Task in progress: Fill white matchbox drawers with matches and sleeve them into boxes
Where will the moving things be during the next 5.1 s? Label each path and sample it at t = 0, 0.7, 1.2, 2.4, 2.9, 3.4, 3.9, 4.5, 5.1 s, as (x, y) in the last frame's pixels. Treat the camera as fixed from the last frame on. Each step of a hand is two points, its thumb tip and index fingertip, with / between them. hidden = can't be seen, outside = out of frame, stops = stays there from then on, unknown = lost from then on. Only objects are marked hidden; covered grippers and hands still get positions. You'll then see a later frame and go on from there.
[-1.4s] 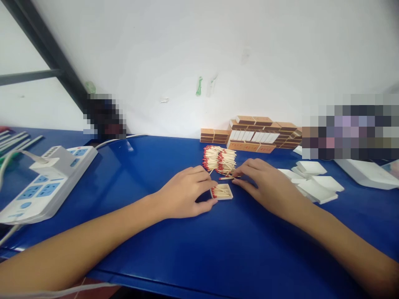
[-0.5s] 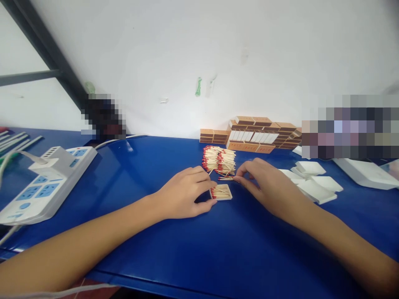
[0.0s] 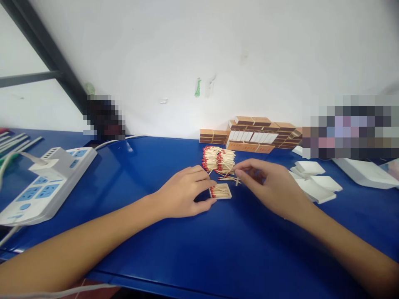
small bunch of red-tipped matches: (229, 172) (224, 175) (223, 190) (221, 190) (221, 190) (220, 191) (220, 191) (221, 192) hidden
left hand: (216, 199)/(219, 187) (216, 197)/(219, 184) (220, 199)/(225, 176) stops
right hand: (236, 170)/(234, 172) (232, 175)/(232, 172) (229, 188)/(220, 176) (223, 191)/(219, 179) (222, 192)/(217, 180) (223, 192)/(222, 189) (225, 191)/(222, 191) (224, 191)/(220, 188) (248, 166)/(247, 170)

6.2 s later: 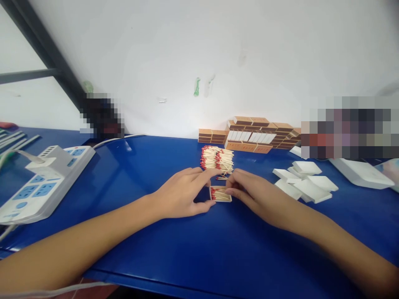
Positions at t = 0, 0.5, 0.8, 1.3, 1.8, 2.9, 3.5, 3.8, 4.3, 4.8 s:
red-tipped matchstick: hidden (224, 178) (222, 180) (219, 191) hidden hidden hidden hidden hidden hidden
right hand: (228, 187)/(233, 194) (229, 181)/(229, 183) (227, 181)/(229, 184) (226, 189)/(228, 193) (228, 180)/(231, 180) (231, 176)/(233, 181) (225, 178)/(227, 177) (226, 176)/(227, 177) (226, 176)/(231, 181) (236, 176)/(238, 180)

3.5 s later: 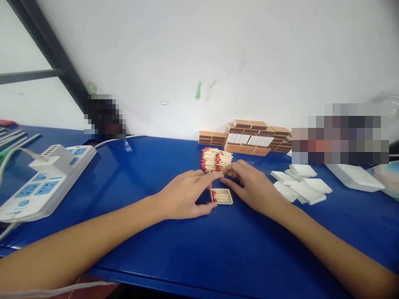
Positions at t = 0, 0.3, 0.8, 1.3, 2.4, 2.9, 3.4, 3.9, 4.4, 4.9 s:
few red-tipped matchsticks: (224, 175) (224, 176) (225, 176) (226, 177) (218, 191) hidden hidden hidden hidden hidden
right hand: (224, 179)/(226, 178) (225, 178)/(226, 178) (225, 178)/(230, 182) (235, 177)/(237, 181) (220, 191)/(220, 194) (331, 136)/(351, 152) (283, 151)/(300, 161) (229, 179)/(232, 183) (227, 180)/(230, 186) (232, 175)/(235, 179)

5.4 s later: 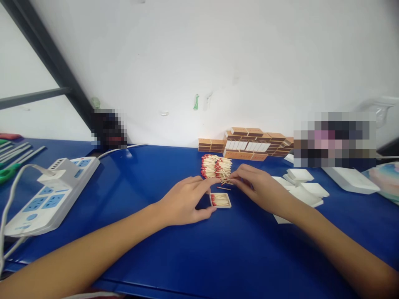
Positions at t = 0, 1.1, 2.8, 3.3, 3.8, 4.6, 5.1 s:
white matchbox drawer with matches: (220, 200) (220, 200) (220, 200) (218, 200) (219, 192) (215, 177) (213, 174)
orange matchbox sleeve: hidden hidden (292, 141) (297, 140) (301, 139) (233, 173) (232, 171)
left hand: (215, 209)/(221, 182) (216, 210)/(222, 186) (216, 212)/(221, 191) (214, 210)/(214, 191) (214, 203)/(213, 190) (210, 188)/(210, 173) (208, 185)/(210, 170)
right hand: (233, 180)/(230, 183) (235, 177)/(228, 174) (284, 154)/(287, 158) unknown

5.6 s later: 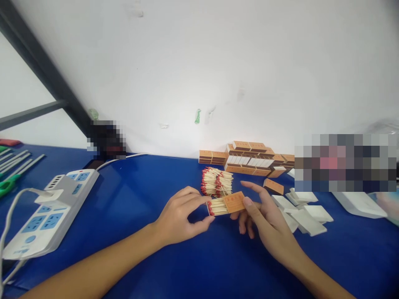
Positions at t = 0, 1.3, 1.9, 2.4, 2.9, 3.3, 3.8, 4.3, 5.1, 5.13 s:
white matchbox drawer with matches: (218, 206) (213, 209) (211, 213) (217, 213) (221, 226) hidden hidden hidden hidden hidden
orange matchbox sleeve: (234, 203) (232, 208) (230, 213) (238, 215) (231, 228) (227, 220) (218, 152) (216, 151) (220, 152) (220, 153)
left hand: (212, 217)/(214, 200) (223, 216)/(218, 204) (225, 219)/(218, 210) (232, 245)/(212, 186) (244, 266)/(228, 200) (229, 238)/(227, 211) (218, 156)/(218, 146) (217, 156)/(209, 148) (225, 155)/(213, 148) (224, 156)/(213, 147)
right hand: (245, 197)/(238, 186) (241, 205)/(230, 196) (237, 214)/(227, 200) (241, 218)/(232, 200) (224, 242)/(225, 203) (226, 231)/(228, 196) (239, 213)/(231, 201) (263, 199)/(253, 196) (319, 168)/(377, 156) (323, 167)/(378, 156)

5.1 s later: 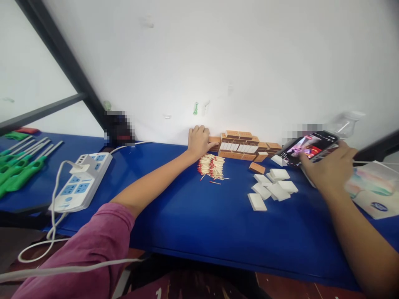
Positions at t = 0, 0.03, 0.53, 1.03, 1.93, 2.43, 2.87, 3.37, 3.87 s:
orange matchbox sleeve: (257, 168) (257, 168) (257, 168) (257, 168) (254, 165) (256, 164) (257, 167) (242, 173) (223, 190)
black smartphone: (309, 149) (311, 149) (312, 150) (288, 153) (288, 153) (288, 153) (288, 153) (288, 153) hidden
left hand: (218, 142)/(208, 136) (218, 143)/(208, 136) (217, 143)/(206, 140) (187, 162)/(181, 160) (197, 180)/(193, 179) (197, 184)/(193, 182) (196, 187)/(194, 184) (198, 190)/(198, 187) (205, 197)/(204, 178)
right hand: (294, 152)/(338, 142) (297, 152)/(338, 142) (337, 145)/(352, 135) unknown

